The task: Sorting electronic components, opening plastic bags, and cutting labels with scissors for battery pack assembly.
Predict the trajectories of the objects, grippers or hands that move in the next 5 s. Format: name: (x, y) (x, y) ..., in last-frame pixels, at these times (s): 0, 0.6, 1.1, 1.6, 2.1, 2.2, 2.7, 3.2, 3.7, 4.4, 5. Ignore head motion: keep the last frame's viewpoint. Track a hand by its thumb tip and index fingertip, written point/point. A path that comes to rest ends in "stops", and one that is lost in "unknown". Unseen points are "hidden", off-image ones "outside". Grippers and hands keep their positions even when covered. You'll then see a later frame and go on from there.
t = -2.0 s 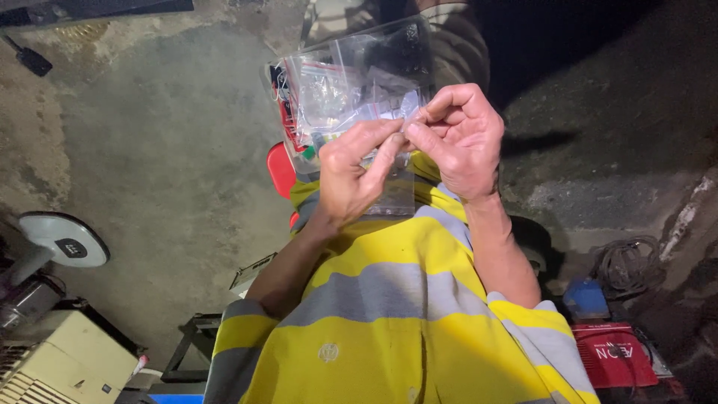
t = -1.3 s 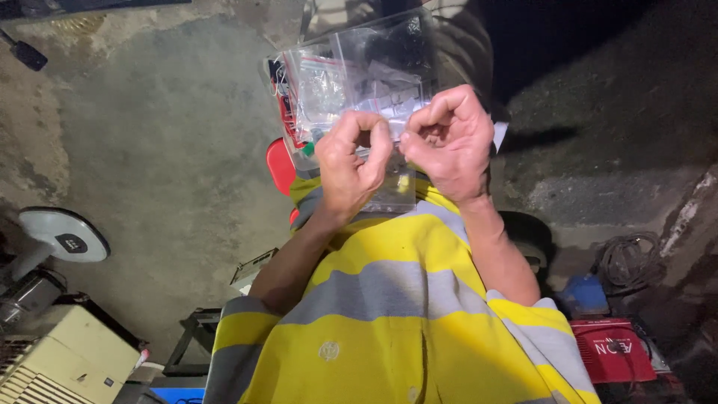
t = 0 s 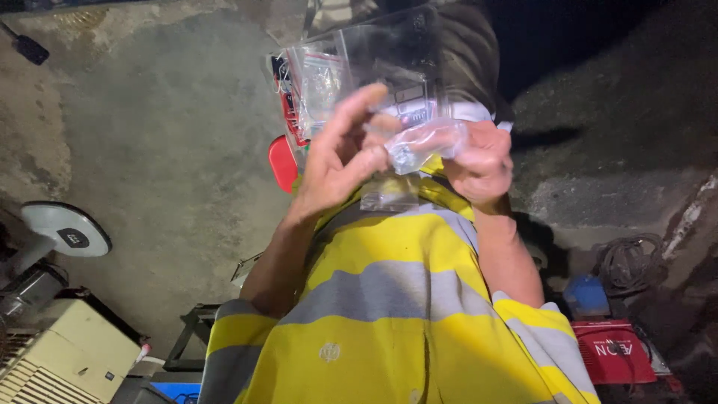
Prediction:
small zip bag of metal parts: (424, 146) (411, 130) (402, 131) (394, 130) (396, 129) (390, 128) (394, 134) (398, 135) (390, 136) (424, 112) (428, 113)
left hand: (383, 149)/(378, 94) (401, 144)/(395, 118) (392, 140)/(377, 128) (390, 136)/(366, 132) (395, 135)/(369, 132) (390, 135)/(363, 133) (394, 139)/(362, 140) (399, 140)/(369, 133) (390, 139)/(359, 137) (418, 121)/(426, 74) (422, 120)/(436, 86)
right hand: (442, 150)/(412, 149) (412, 134)/(407, 137) (406, 137)/(404, 130) (403, 133)/(397, 130) (406, 134)/(400, 129) (402, 135)/(396, 131) (401, 139)/(399, 131) (408, 140)/(407, 134) (401, 141)/(396, 134) (439, 124)/(445, 114) (497, 104)/(481, 106)

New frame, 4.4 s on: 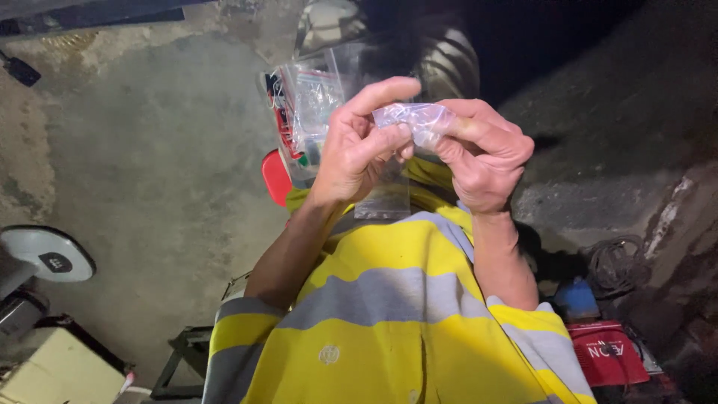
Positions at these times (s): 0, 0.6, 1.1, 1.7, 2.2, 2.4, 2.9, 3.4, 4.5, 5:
small zip bag of metal parts: (413, 120) (418, 121) (374, 89) outside outside outside outside (437, 71) (393, 213) (391, 199)
tiny metal component: hidden (469, 112) outside hidden hidden hidden hidden hidden hidden hidden
left hand: (409, 129)/(414, 86) (412, 128)/(423, 96) (364, 96)/(372, 59) outside outside outside outside (421, 90)/(407, 51) (402, 233)/(407, 227) (386, 221)/(394, 221)
right hand: (428, 131)/(433, 122) (480, 111)/(465, 114) outside unknown

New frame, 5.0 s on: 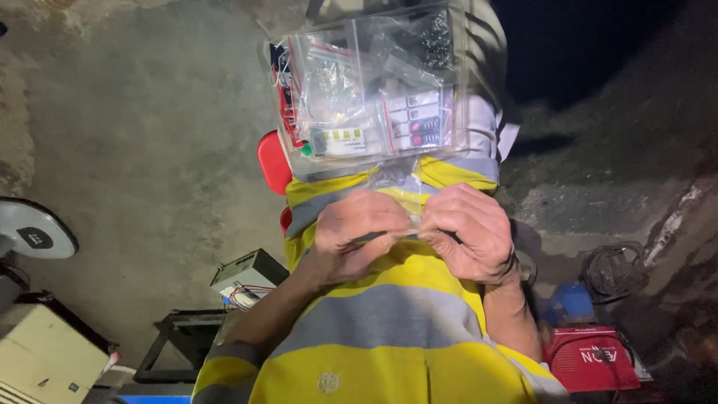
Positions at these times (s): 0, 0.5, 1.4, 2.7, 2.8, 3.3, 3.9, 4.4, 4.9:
small zip bag of metal parts: (406, 204) (398, 177) (241, 124) (320, 111) stops
small clear zip bag: hidden hidden hidden (454, 171) (447, 151) (422, 131) (432, 140) (427, 131) (425, 129)
left hand: (400, 230)/(409, 231) (394, 210)/(397, 212) (241, 140)/(233, 137) (456, 216)/(432, 177) (460, 190)/(444, 173) (436, 187)/(437, 181) (427, 187)/(423, 165) (426, 183)/(429, 170) (420, 178)/(426, 172)
right hand: (422, 232)/(419, 227) (405, 210)/(403, 207) (394, 95)/(428, 66) (465, 160)/(445, 149) (431, 157)/(430, 148) (435, 178)/(444, 165) (431, 162)/(438, 169) (429, 167)/(433, 166) (419, 169)/(433, 152)

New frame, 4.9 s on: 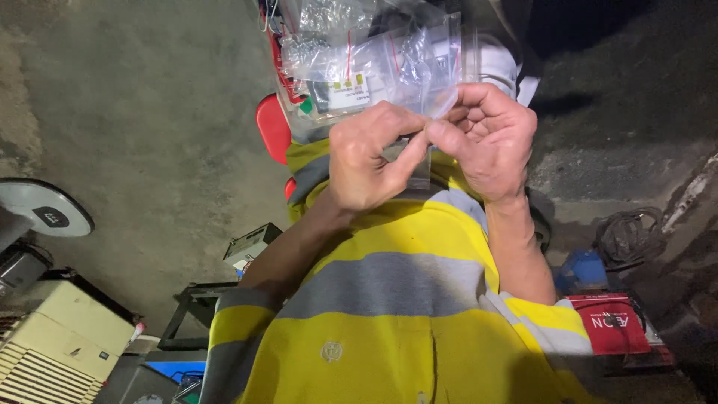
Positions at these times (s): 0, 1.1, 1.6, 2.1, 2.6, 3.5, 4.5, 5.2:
small clear zip bag: (433, 73) (436, 81) (436, 79) (435, 80) (438, 80) (432, 84) (431, 87) (426, 90)
left hand: (428, 128)/(434, 121) (441, 138)/(437, 112) (440, 136)/(435, 110) (437, 133)/(436, 111) (438, 134)/(436, 108) (434, 129)/(435, 109) (429, 127)/(436, 111) (430, 134)/(431, 116)

